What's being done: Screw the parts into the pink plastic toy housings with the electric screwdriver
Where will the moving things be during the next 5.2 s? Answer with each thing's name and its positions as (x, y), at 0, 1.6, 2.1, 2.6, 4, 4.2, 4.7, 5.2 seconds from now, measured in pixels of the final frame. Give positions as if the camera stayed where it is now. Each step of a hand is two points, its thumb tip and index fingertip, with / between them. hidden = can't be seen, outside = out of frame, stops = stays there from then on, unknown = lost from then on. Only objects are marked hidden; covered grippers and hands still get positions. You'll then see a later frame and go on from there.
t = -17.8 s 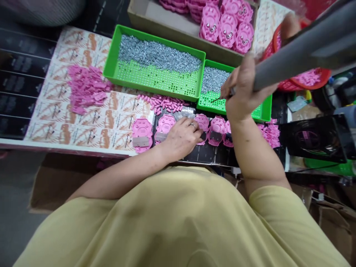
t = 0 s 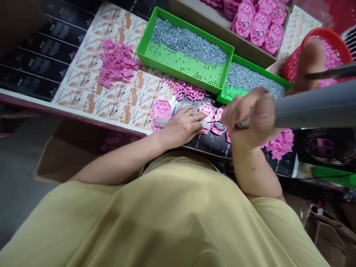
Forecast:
grey electric screwdriver: (309, 108) hidden hidden (290, 104) (328, 28) (325, 23) (309, 67) (298, 82)
pink toy housing with grey plate: (162, 116) (162, 116) (162, 116) (162, 116) (195, 116) (196, 115) (198, 116) (195, 119)
left hand: (204, 129)/(201, 129) (203, 130)/(206, 125) (204, 130)/(206, 125) (207, 133)/(210, 123) (193, 131)/(199, 127) (195, 130)/(200, 125) (207, 114)/(206, 101) (196, 116)/(193, 117)

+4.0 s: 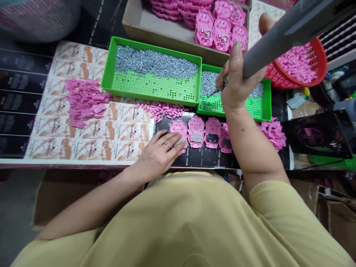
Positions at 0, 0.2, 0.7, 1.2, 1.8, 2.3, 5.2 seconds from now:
grey electric screwdriver: (281, 39) (274, 37) (260, 100) (247, 128) (234, 144) (255, 132) hidden
left hand: (180, 151)/(186, 144) (181, 150)/(186, 144) (188, 134)/(185, 120) (179, 137)/(177, 137) (179, 142)/(176, 143) (177, 134)/(175, 134) (181, 145)/(179, 141)
right hand: (235, 46)/(235, 55) (231, 44)/(243, 27) unknown

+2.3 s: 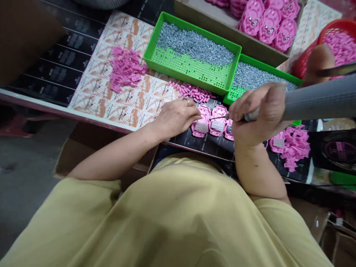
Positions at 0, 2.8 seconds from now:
left hand: (200, 117)/(197, 117) (200, 129)/(198, 126)

